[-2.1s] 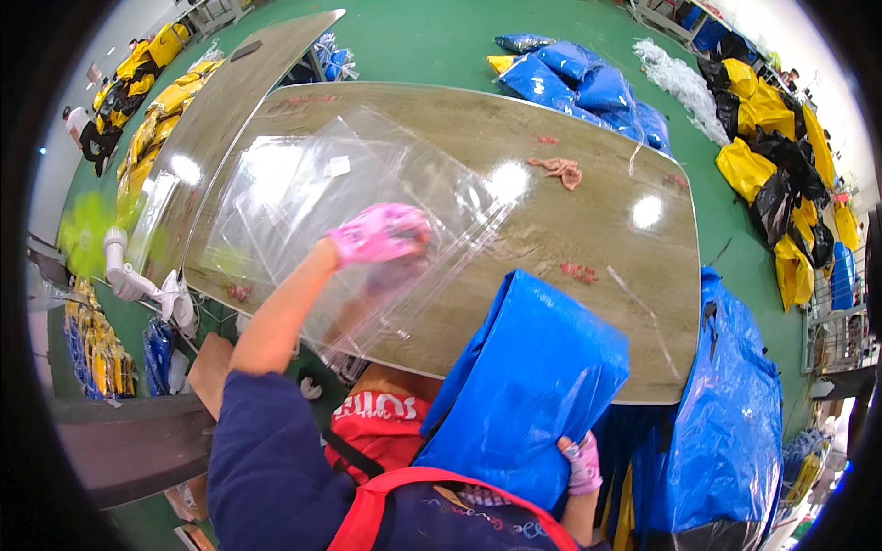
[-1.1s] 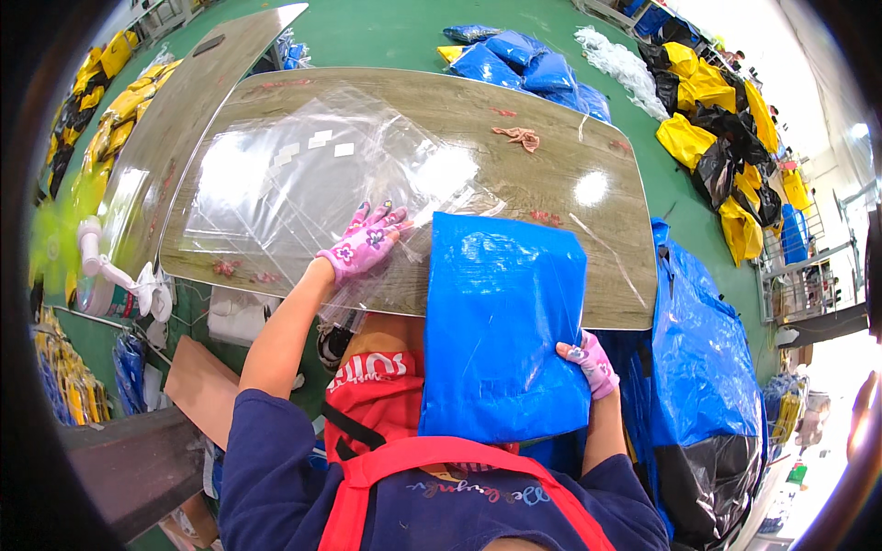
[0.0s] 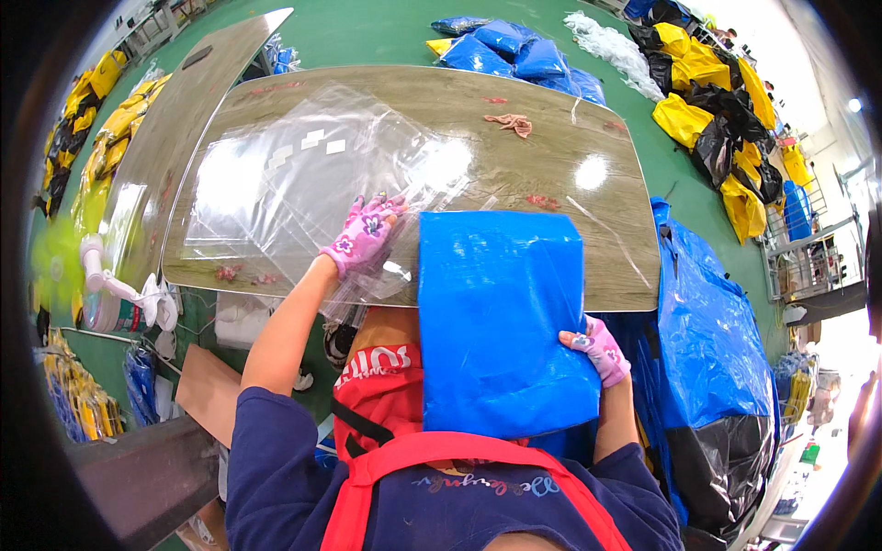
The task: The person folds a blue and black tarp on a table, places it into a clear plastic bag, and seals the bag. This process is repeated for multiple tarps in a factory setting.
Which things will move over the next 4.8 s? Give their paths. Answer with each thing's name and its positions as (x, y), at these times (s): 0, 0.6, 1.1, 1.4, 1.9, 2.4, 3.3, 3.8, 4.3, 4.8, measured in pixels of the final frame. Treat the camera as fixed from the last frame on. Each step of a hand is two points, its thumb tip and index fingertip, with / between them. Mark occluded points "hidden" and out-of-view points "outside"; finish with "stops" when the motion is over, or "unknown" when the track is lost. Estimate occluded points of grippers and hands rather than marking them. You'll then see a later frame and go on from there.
folded blue and black tarp: (504, 324) (397, 336) (392, 332) (394, 337) (403, 339) (444, 348) (428, 355) (438, 355) (433, 346) (436, 344)
clear plastic bag: (372, 193) (370, 163) (381, 171) (403, 176) (406, 178) (448, 197) (438, 206) (465, 210) (451, 211) (447, 220)
left hand: (393, 221)/(403, 208) (376, 269)/(379, 229) (309, 247)/(294, 239) (323, 267)/(324, 263) (330, 291)/(335, 281) (378, 321)/(368, 326) (354, 284)/(320, 260) (443, 332)/(462, 289) (437, 333)/(447, 302) (412, 331)/(416, 296)
right hand: (561, 336)/(554, 319) (435, 214)/(442, 216) (442, 244)/(449, 245) (473, 284)/(471, 276) (481, 299)/(481, 292) (516, 315)/(521, 314) (504, 343)/(505, 327) (502, 341)/(501, 334) (487, 317)/(487, 308) (477, 281)/(479, 262)

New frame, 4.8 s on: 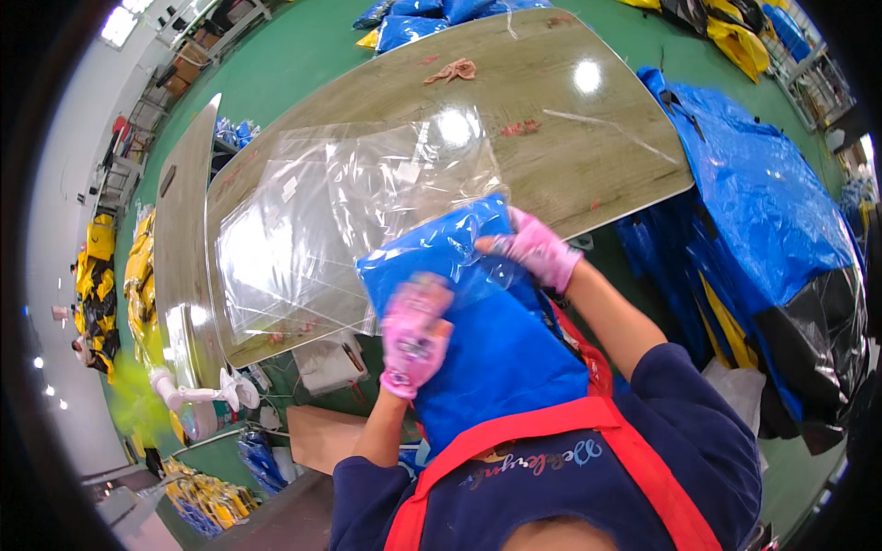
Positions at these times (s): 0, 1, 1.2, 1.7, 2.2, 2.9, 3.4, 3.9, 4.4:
folded blue and black tarp: (471, 320) (479, 329) (486, 327) (497, 324) (461, 294) (450, 329) (487, 309) (429, 193) (433, 200)
clear plastic bag: (425, 200) (445, 245) (458, 264) (483, 284) (448, 272) (438, 297) (480, 296) (381, 192) (381, 192)
left hand: (443, 318)/(431, 283) (409, 316)/(420, 307) (415, 313)/(418, 300) (434, 320)/(434, 309) (467, 381)/(442, 363) (382, 329)/(390, 317) (465, 411)/(433, 365) (494, 290)/(477, 282) (543, 269)/(543, 169)
right hand: (481, 242)/(480, 222) (528, 277)/(517, 272) (527, 282)/(521, 277) (547, 267)/(540, 263) (538, 340)/(550, 296) (523, 329)/(501, 277) (571, 390)/(564, 320) (531, 233)/(555, 168) (535, 237)/(560, 185)

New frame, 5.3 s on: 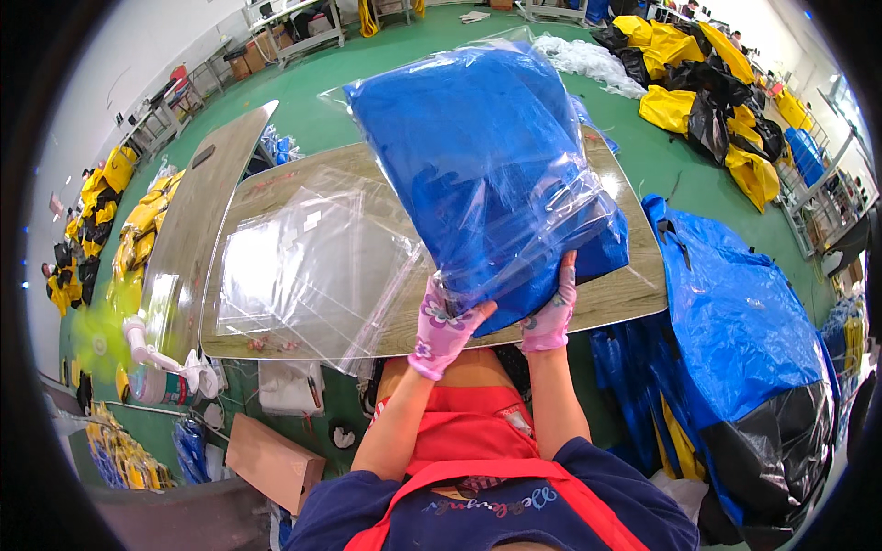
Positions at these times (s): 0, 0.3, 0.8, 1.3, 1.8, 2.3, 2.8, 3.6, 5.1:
folded blue and black tarp: (489, 179) (475, 172) (457, 278) (434, 430) (428, 426) (431, 422) (442, 396) (398, 477) (429, 320)
clear plastic bag: (475, 168) (466, 160) (425, 262) (422, 431) (422, 428) (427, 424) (442, 396) (398, 477) (428, 314)
left hand: (494, 308)/(462, 268) (523, 378)/(526, 345) (460, 429)/(466, 416) (468, 414)/(453, 372) (483, 409)/(478, 371) (499, 403)/(487, 364) (420, 371)/(384, 314) (86, 376)/(115, 326) (353, 240)/(373, 240)
right hand: (575, 255)/(549, 238) (572, 250)/(558, 240) (525, 307)/(535, 284) (493, 409)/(497, 344) (491, 395)/(495, 382) (532, 362)/(511, 346) (542, 398)/(527, 375) (813, 318)/(773, 224) (564, 102)/(561, 106)

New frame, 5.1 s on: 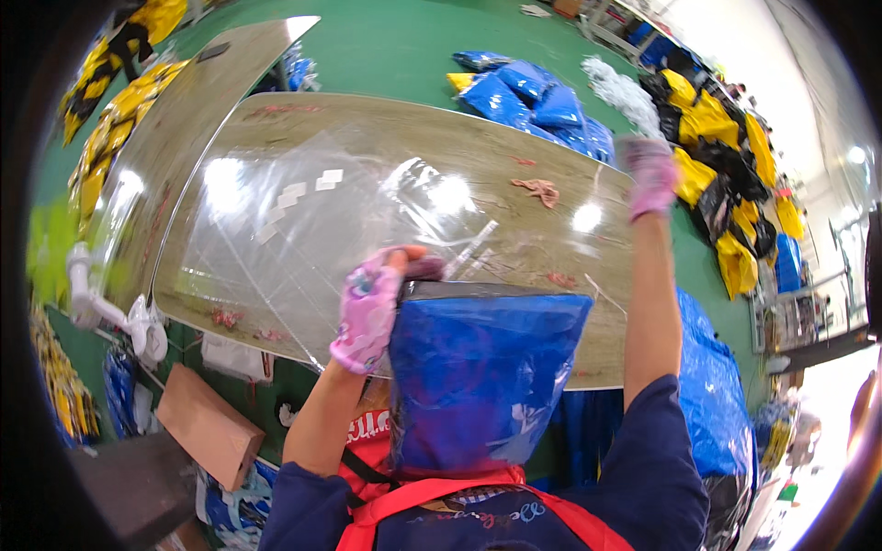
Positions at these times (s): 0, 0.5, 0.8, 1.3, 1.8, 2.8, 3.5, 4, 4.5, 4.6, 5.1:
folded blue and black tarp: (480, 372) (494, 380) (512, 388) (521, 395) (513, 398) (516, 406) hidden hidden hidden hidden hidden
clear plastic bag: (480, 365) (495, 373) (513, 384) (518, 391) (513, 394) (515, 399) hidden hidden hidden hidden hidden
blue and black tarp with handles: (717, 399) (717, 399) (717, 399) (717, 399) (717, 399) (717, 399) (740, 374) (522, 344) (497, 301) (488, 281) (537, 276)
left hand: (405, 249)/(423, 252) (366, 249)/(381, 244) (360, 277)/(371, 255) (368, 373)/(387, 372) (402, 326)/(435, 263) (463, 338)/(457, 309) (499, 171)/(506, 202) (282, 224)/(282, 216) (439, 314)/(448, 262) (477, 352)/(487, 305) (494, 290)/(513, 257)
right hand: (654, 174)/(648, 173) (608, 268)/(581, 262) (635, 299)/(607, 284) (606, 362)/(606, 357) (580, 365)/(581, 355) (580, 346)/(574, 314) (625, 400)/(633, 382) (368, 506)/(350, 494) (606, 220)/(606, 212) (592, 185)/(602, 167) (634, 193)/(634, 156)

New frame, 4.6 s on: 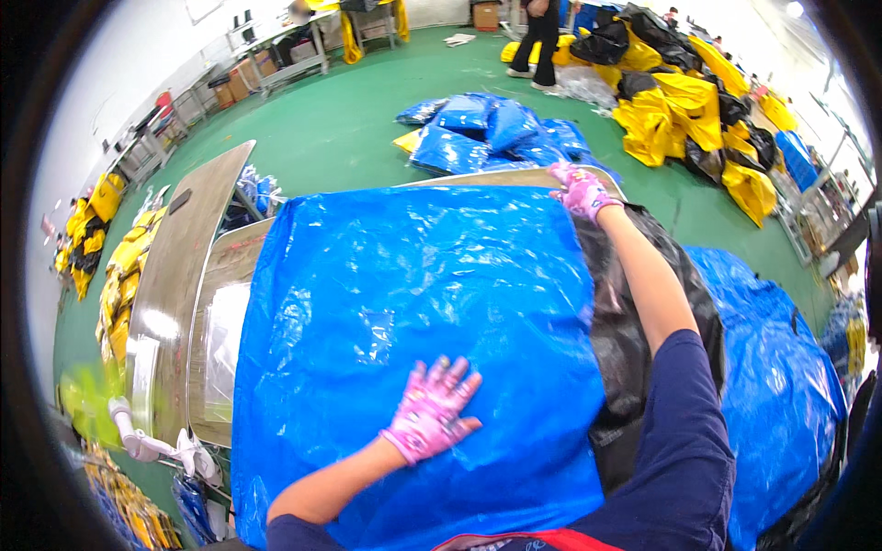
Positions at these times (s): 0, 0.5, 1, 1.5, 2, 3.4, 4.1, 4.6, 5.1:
blue and black tarp with handles: (455, 351) (485, 339) (490, 383) (434, 402) (416, 412) (530, 386) (511, 387) (524, 379) (527, 368)
left hand: (470, 420)/(466, 372) (473, 354)/(480, 314) (548, 357)/(551, 317) (308, 431)/(288, 405) (283, 497)/(287, 486) (426, 312)/(403, 297) (395, 320)/(377, 333) (399, 316)/(381, 328) (508, 362)/(512, 314)
right hand: (548, 199)/(551, 174) (553, 206)/(535, 164) (596, 349)/(544, 320) (591, 435)/(551, 419) (447, 481)/(414, 459) (652, 232)/(648, 198) (704, 263)/(700, 262) (674, 257)/(679, 265) (601, 313)/(606, 270)

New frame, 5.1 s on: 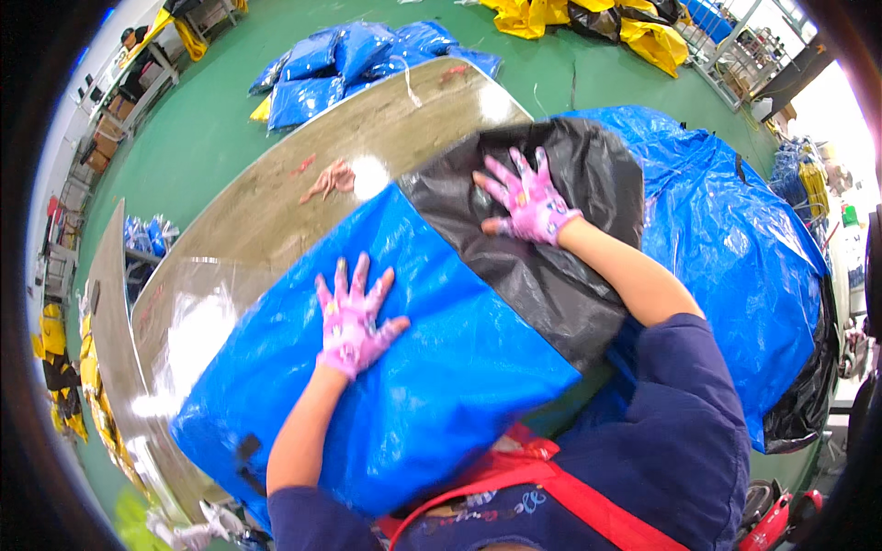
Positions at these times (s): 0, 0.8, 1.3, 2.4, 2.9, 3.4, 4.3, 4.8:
blue and black tarp with handles: (420, 317) (361, 357) (382, 361) (309, 388) (350, 356) (377, 326) (298, 384) (288, 411)
left hand: (396, 319)/(380, 266) (336, 484)/(338, 460) (454, 317)/(466, 272) (199, 500)/(207, 499) (329, 394)/(289, 351) (383, 345)/(339, 296) (426, 339)/(416, 307) (363, 454)/(347, 424)
right hand: (487, 222)/(479, 171) (517, 362)/(496, 327) (538, 384)/(520, 380) (458, 198)/(476, 186) (441, 233)/(474, 215) (496, 227)/(480, 205) (373, 389)/(319, 363) (374, 408)/(317, 383)

